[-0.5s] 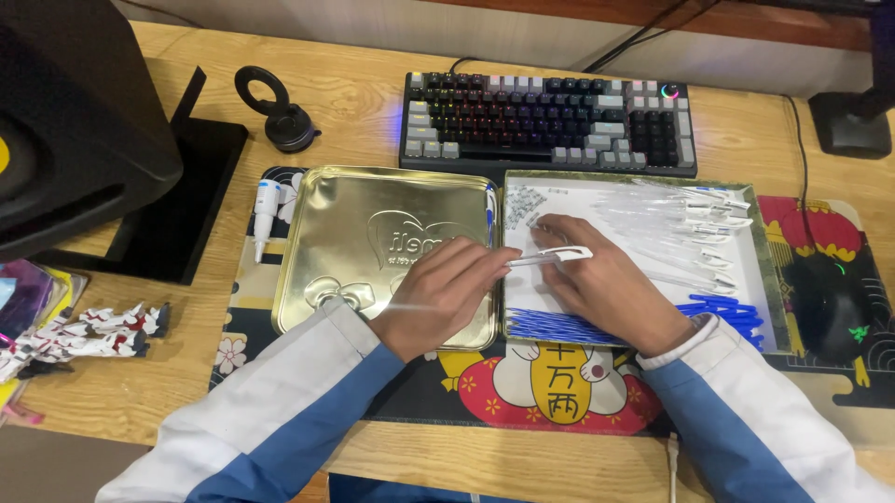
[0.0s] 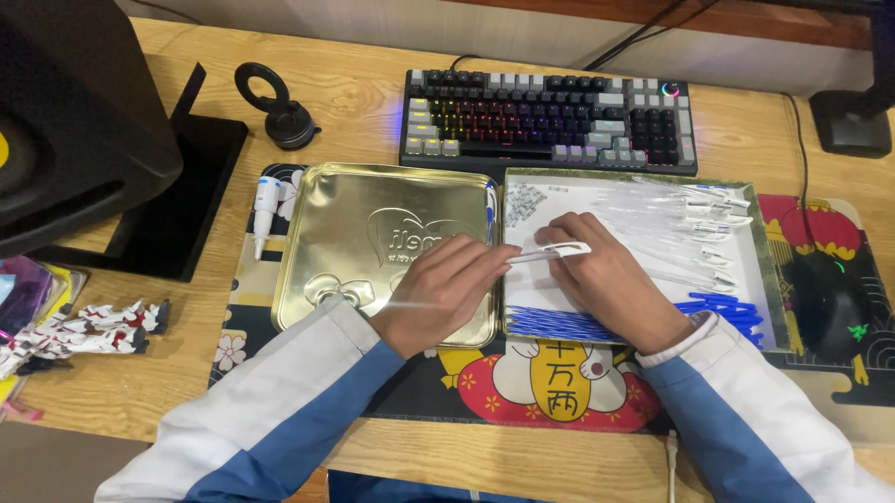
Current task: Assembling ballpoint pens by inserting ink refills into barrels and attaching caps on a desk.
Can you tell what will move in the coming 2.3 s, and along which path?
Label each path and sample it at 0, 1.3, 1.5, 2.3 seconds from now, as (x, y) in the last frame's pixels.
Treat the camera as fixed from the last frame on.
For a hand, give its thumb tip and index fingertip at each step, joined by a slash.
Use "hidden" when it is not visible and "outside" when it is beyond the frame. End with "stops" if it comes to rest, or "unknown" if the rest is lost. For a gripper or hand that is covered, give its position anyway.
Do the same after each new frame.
right hand: (548, 256)/(551, 251) (564, 261)/(559, 250) (572, 259)/(570, 247) (580, 247)/(575, 234)

